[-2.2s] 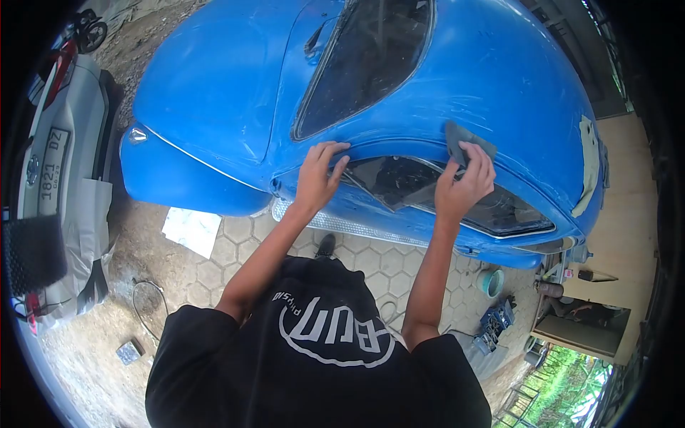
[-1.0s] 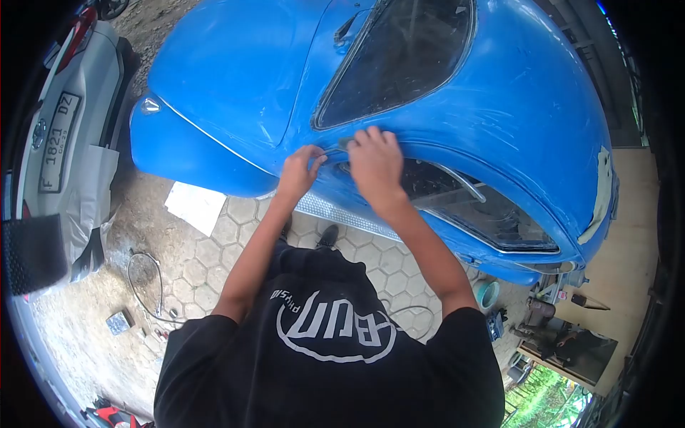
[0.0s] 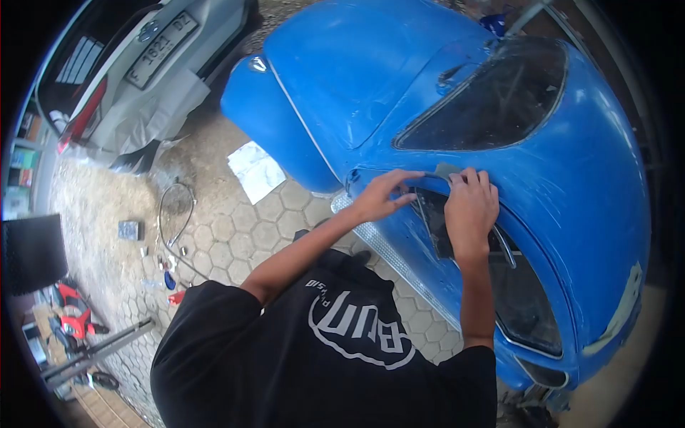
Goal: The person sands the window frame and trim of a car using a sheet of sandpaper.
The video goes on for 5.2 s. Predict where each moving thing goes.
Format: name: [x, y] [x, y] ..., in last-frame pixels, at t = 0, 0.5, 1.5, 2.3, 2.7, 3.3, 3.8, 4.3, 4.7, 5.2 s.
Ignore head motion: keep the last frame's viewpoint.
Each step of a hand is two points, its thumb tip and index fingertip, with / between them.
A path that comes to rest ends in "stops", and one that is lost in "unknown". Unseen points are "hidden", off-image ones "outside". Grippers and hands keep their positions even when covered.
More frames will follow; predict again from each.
grey sandpaper sheet: [448, 172] [516, 244] [563, 299] [567, 304] [567, 296] [572, 299] [579, 344] [574, 360] [540, 362] [551, 358]
left hand: [413, 199]/[421, 175] [464, 217]/[476, 202] [525, 231]/[536, 231] [526, 231]/[534, 230] [523, 229]/[534, 229] [522, 229]/[535, 231] [525, 234]/[535, 232] [557, 300]/[566, 290] [564, 338]/[576, 328] [569, 333]/[576, 326]
right hand: [458, 185]/[456, 180] [521, 260]/[523, 247] [543, 303]/[559, 293] [552, 294]/[558, 303] [548, 286]/[555, 295] [567, 291]/[564, 308] [577, 337]/[569, 345] [570, 359]/[568, 367] [536, 358]/[542, 365] [546, 357]/[550, 364]

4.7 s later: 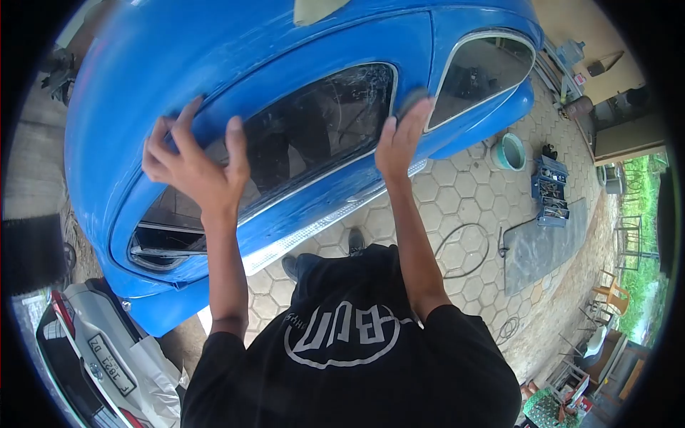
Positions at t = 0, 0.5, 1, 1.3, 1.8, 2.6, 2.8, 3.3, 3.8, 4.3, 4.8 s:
grey sandpaper sheet: [412, 104] [402, 79] [401, 65] [402, 83] [400, 128] [387, 158] [385, 153] [351, 171] [374, 161] [330, 182] [278, 212]
left hand: [235, 117]/[195, 103] [246, 92]/[213, 87] [242, 93]/[213, 87] [238, 93]/[211, 89] [238, 93]/[211, 87] [239, 92]/[210, 85] [240, 92]/[208, 92] [237, 96]/[211, 89] [235, 128]/[218, 100] [235, 274]/[238, 269] [203, 250]/[218, 252]
right hand: [393, 115]/[424, 97] [397, 92]/[416, 82] [395, 78]/[415, 65] [399, 91]/[419, 79] [388, 135]/[415, 118] [382, 150]/[391, 165] [380, 151]/[383, 170] [354, 167]/[359, 188] [364, 163]/[358, 183] [320, 183]/[320, 204] [263, 217]/[274, 234]

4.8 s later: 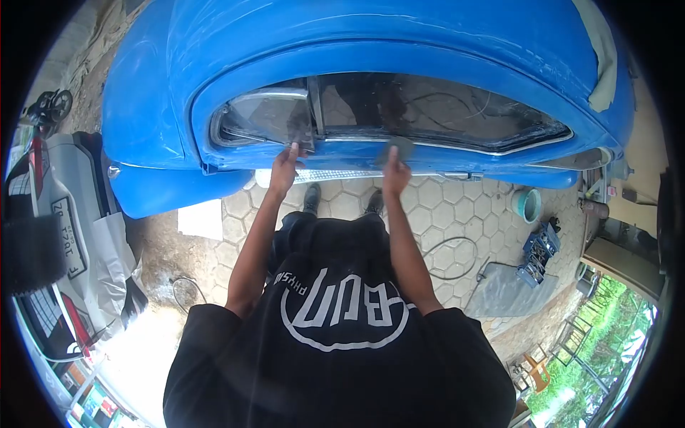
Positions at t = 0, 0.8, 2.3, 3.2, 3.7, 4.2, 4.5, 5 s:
grey sandpaper sheet: [397, 151] [373, 150] [344, 144] [454, 156] [487, 179] [492, 200] [480, 199] [403, 185]
left hand: [294, 144]/[303, 153] [301, 153]/[310, 158] [299, 161]/[318, 170] [334, 166]/[348, 176] [451, 169]/[450, 172] [480, 200]/[498, 196] [465, 195]/[480, 197] [400, 173]/[396, 168]
right hand: [383, 147]/[374, 166] [362, 143]/[362, 163] [342, 145]/[351, 163] [460, 146]/[459, 165] [495, 175]/[490, 197] [484, 191]/[486, 171] [479, 192]/[487, 171] [409, 173]/[412, 173]

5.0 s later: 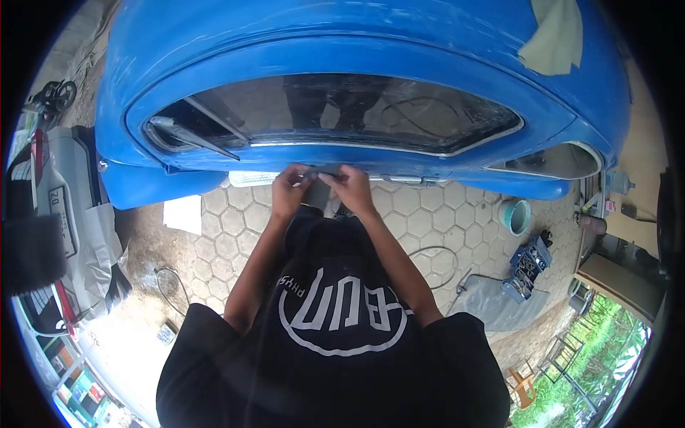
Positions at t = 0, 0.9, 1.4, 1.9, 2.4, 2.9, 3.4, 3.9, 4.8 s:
grey sandpaper sheet: [318, 188] [284, 158] [365, 161] [415, 165] [348, 159] [272, 157] [321, 158] [435, 167] [433, 165]
left hand: [314, 176]/[311, 171] [277, 143]/[274, 158] [357, 144]/[349, 159] [413, 150]/[397, 161] [341, 143]/[331, 159] [265, 143]/[262, 156] [313, 142]/[305, 159] [429, 162]/[415, 165] [311, 188]/[306, 191]
right hand: [323, 176]/[331, 176] [282, 141]/[300, 153] [365, 144]/[378, 158] [418, 150]/[428, 167] [347, 142]/[361, 157] [270, 140]/[286, 149] [321, 140]/[335, 153] [440, 157]/[445, 175] [443, 159]/[433, 171]

